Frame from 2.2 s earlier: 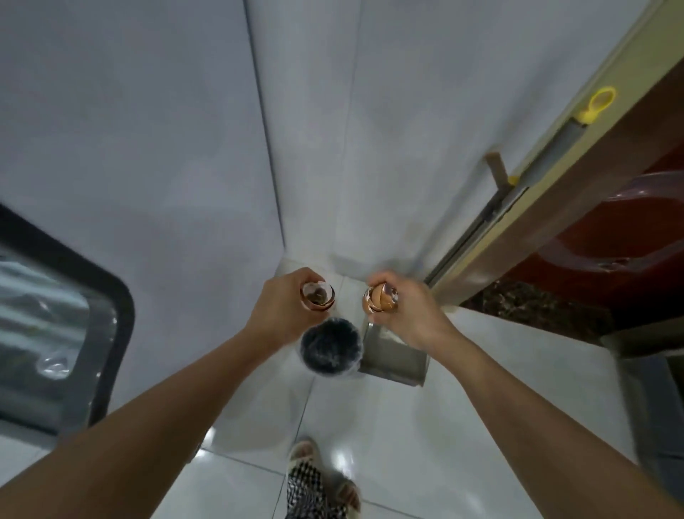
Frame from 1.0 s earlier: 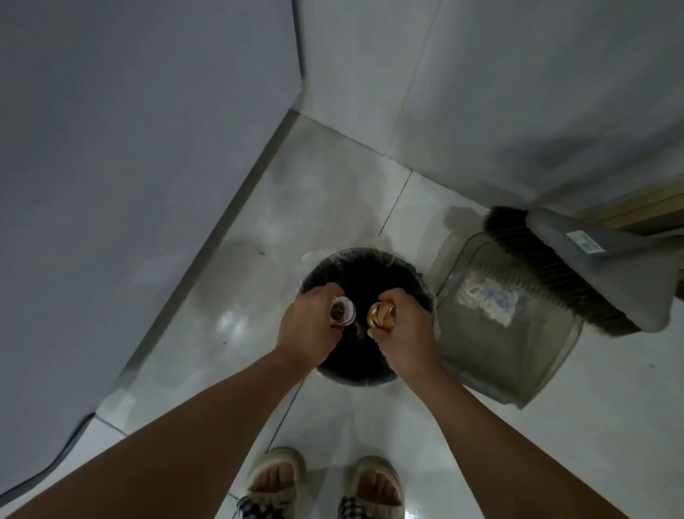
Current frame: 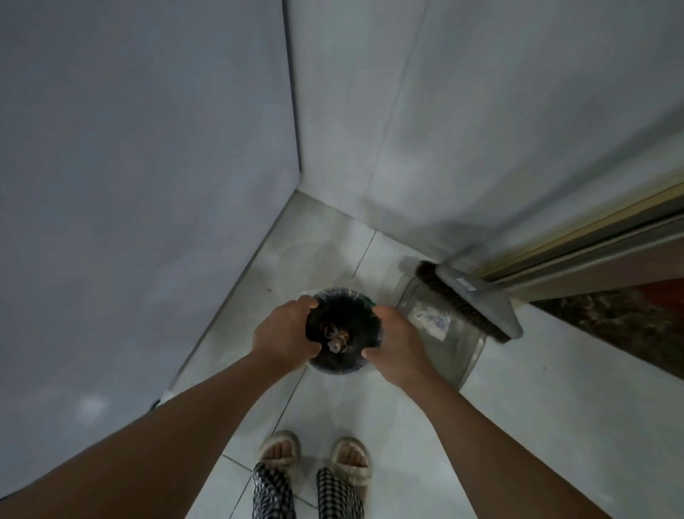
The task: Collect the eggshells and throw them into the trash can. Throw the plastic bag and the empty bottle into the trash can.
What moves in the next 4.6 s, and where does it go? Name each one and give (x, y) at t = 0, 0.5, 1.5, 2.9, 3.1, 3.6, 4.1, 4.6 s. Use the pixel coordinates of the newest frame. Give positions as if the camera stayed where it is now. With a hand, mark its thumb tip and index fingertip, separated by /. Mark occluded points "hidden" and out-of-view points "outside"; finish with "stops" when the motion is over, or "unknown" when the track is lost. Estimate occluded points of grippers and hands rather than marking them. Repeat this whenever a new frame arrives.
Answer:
left hand: (320, 344)/(317, 302) (317, 341)/(308, 236) unknown
right hand: (366, 352)/(370, 310) (386, 375)/(424, 262) unknown

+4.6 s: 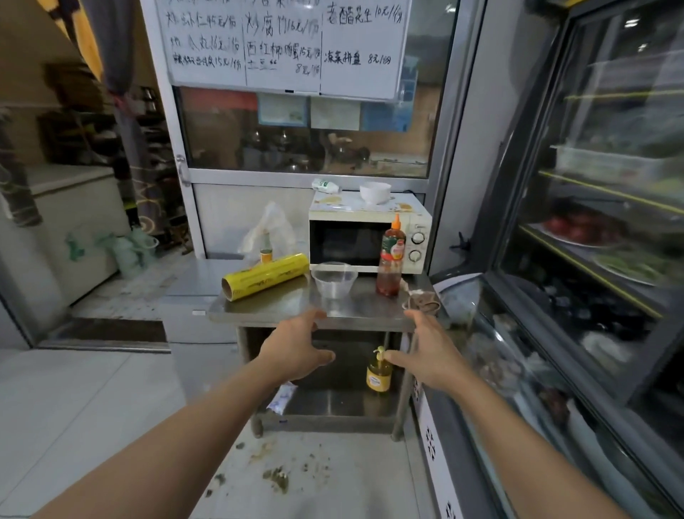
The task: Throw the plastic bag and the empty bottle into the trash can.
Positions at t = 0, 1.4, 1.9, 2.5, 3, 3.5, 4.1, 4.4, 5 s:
small crumpled stained plastic scrap: hidden (406, 273) (405, 279) (415, 263) (362, 242) (310, 224) (292, 220) (291, 217) (292, 210)
clear plastic bag: (268, 232) (268, 232) (268, 232) (268, 232) (268, 232) (268, 232) (268, 232) (269, 225) (267, 202)
left hand: (336, 354)/(326, 312) (385, 274)/(379, 262) (383, 275)/(375, 264) (373, 255)/(368, 244) (314, 244)/(310, 231) (274, 237)/(267, 224) (266, 234)/(251, 219) (257, 237)/(249, 229) (240, 184)/(241, 188)
right hand: (382, 350)/(403, 306) (412, 282)/(414, 273) (412, 289)/(411, 288) (424, 260)/(417, 259) (369, 233)/(365, 234) (318, 213)/(315, 214) (301, 209)/(298, 209) (301, 211)/(297, 210) (301, 204)/(297, 204)

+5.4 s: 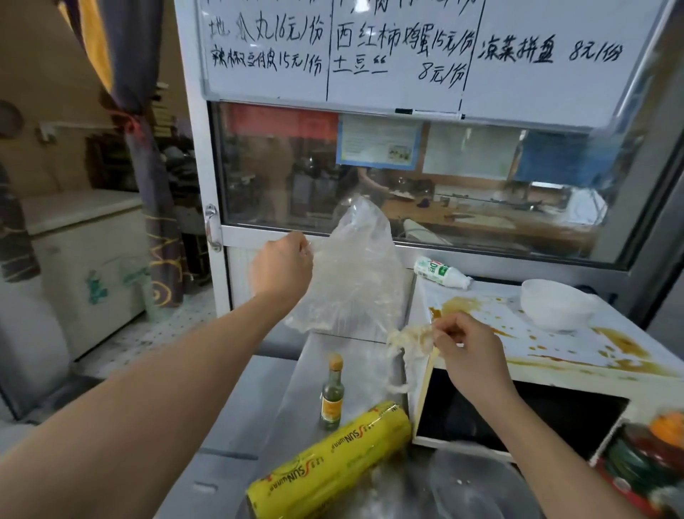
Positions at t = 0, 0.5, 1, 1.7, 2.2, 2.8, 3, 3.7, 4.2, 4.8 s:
small crumpled stained plastic scrap: (410, 347) (454, 418) outside outside outside outside outside outside hidden hidden
clear plastic bag: (353, 273) (400, 340) (450, 474) outside outside outside outside outside outside outside
left hand: (297, 246)/(299, 257) (336, 298)/(335, 309) (383, 436)/(385, 457) outside outside outside outside outside outside outside
right hand: (435, 332)/(430, 335) (494, 390)/(488, 396) (562, 492)/(558, 499) (449, 514)/(442, 516) outside outside outside outside outside outside

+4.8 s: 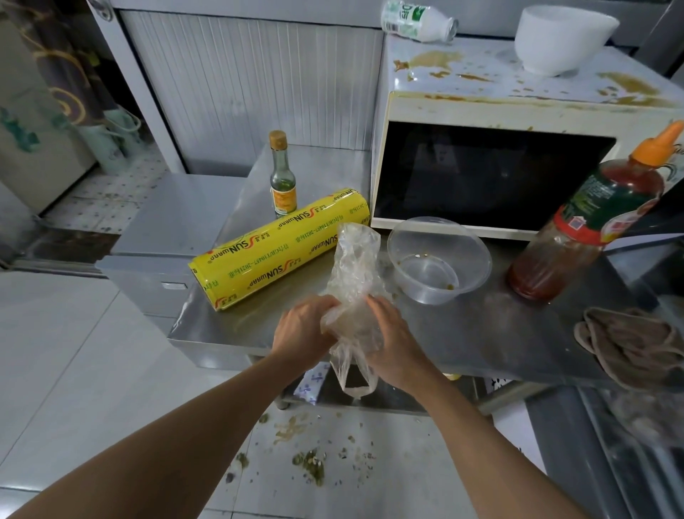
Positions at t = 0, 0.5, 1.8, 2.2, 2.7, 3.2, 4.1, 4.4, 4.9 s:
clear plastic bag: (354, 305) (353, 305) (325, 58) (344, 22) (343, 28) (332, 24) (369, 109) (523, 225) hidden
small white drink bottle with green label: (418, 21) (418, 21) (418, 21) (418, 21) (408, 16) outside (520, 112) outside hidden
left hand: (342, 327)/(343, 311) (350, 321)/(347, 307) (296, 66)/(300, 58) (318, 32)/(323, 30) (324, 33)/(328, 29) (311, 20)/(314, 22) (327, 114)/(330, 118) (467, 208)/(443, 226) unknown
right hand: (356, 343)/(363, 289) (353, 334)/(342, 293) (424, 70)/(441, 7) (424, 18)/outside (407, 29)/(417, 3) (401, 2)/outside (508, 152)/(562, 76) outside unknown

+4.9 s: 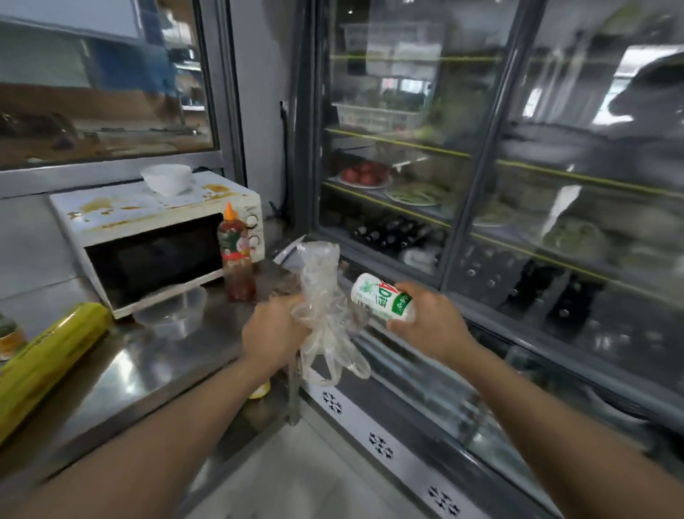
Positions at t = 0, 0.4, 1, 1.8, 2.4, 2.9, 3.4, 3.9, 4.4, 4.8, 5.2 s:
clear plastic bag: (326, 314) (469, 367) outside hidden hidden hidden hidden outside outside outside outside
small white drink bottle with green label: (385, 299) (534, 363) outside hidden hidden hidden hidden hidden outside outside outside
left hand: (310, 317)/(304, 330) (440, 368)/(443, 381) (660, 480)/(659, 496) unknown
right hand: (387, 321)/(393, 285) (537, 393)/(548, 348) outside unknown

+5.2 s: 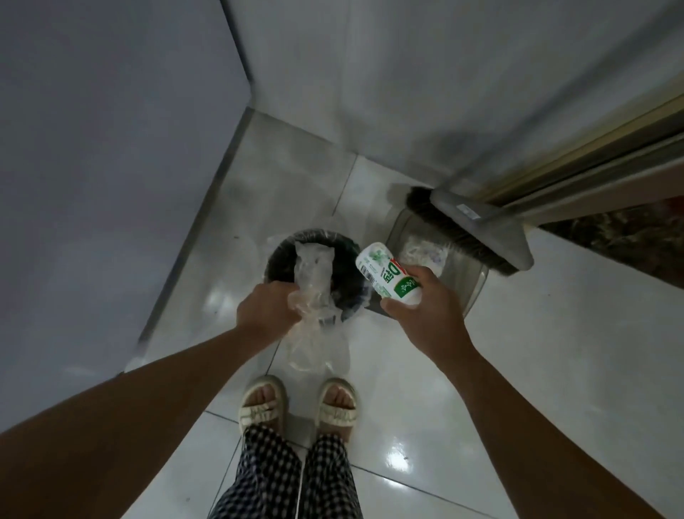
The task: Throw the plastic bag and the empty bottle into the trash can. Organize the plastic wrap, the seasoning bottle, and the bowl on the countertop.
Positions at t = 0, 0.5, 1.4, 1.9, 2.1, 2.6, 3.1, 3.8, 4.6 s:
clear plastic bag: (314, 305) (325, 284) (306, 301) (306, 301) (306, 301) (306, 301) (306, 301) hidden hidden
small white drink bottle with green label: (389, 275) (367, 286) (305, 275) (314, 276) (314, 276) (314, 276) (314, 276) (314, 276) hidden
left hand: (298, 307)/(302, 301) (317, 284)/(313, 285) (275, 299)/(270, 269) (263, 294)/(259, 255) (235, 295)/(227, 237) unknown
right hand: (382, 301)/(398, 271) (359, 303)/(375, 282) (304, 296)/(320, 269) (331, 299)/(352, 250) (331, 307)/(354, 234) unknown

